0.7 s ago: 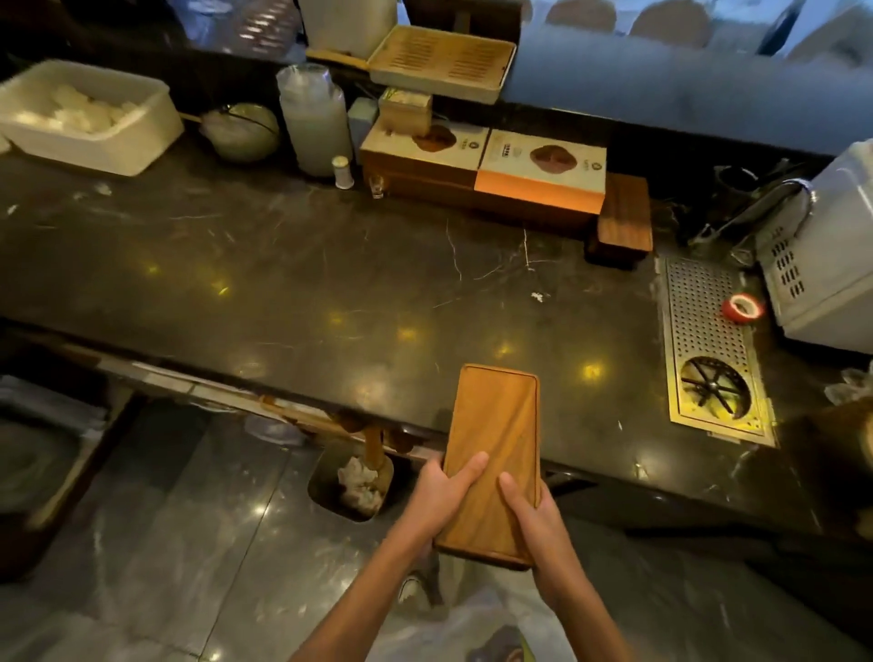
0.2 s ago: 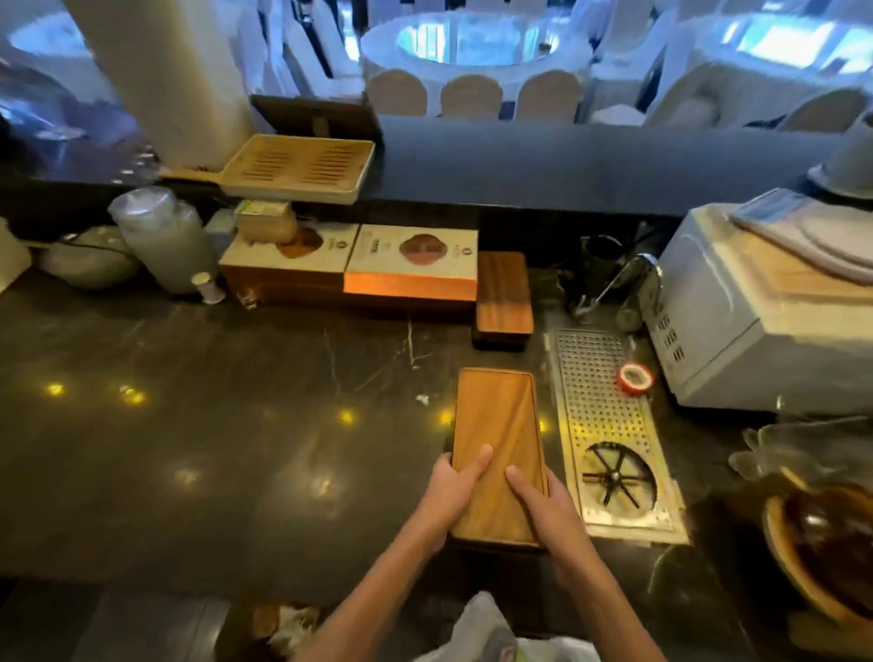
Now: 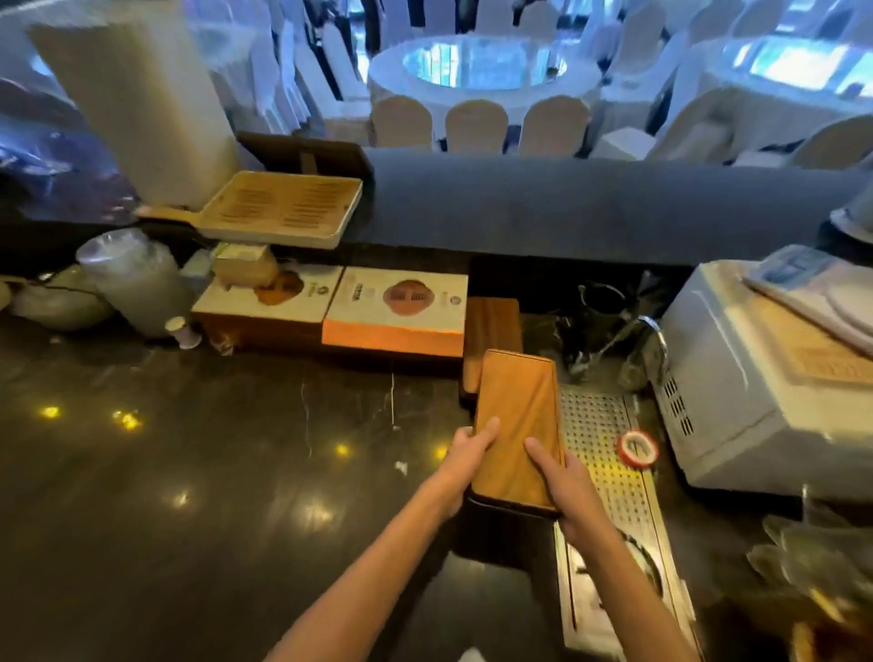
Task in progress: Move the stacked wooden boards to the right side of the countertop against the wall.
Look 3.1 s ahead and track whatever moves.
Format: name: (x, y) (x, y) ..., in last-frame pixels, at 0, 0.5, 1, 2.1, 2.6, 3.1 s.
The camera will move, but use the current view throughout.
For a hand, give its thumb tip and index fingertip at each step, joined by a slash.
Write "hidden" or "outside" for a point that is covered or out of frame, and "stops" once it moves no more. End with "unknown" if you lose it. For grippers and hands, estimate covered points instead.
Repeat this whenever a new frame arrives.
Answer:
stack of wooden boards: (517, 430) (496, 326) stops
left hand: (500, 420)/(491, 431) (477, 345)/(487, 367) (475, 343)/(495, 353) (500, 366)/(480, 347) (506, 369)/(463, 343) (472, 329)/(477, 356)
right hand: (524, 442)/(531, 440) (500, 331)/(515, 332) (499, 333)/(514, 330) (497, 313)/(506, 322) (491, 295)/(497, 303) (490, 323)/(504, 330)

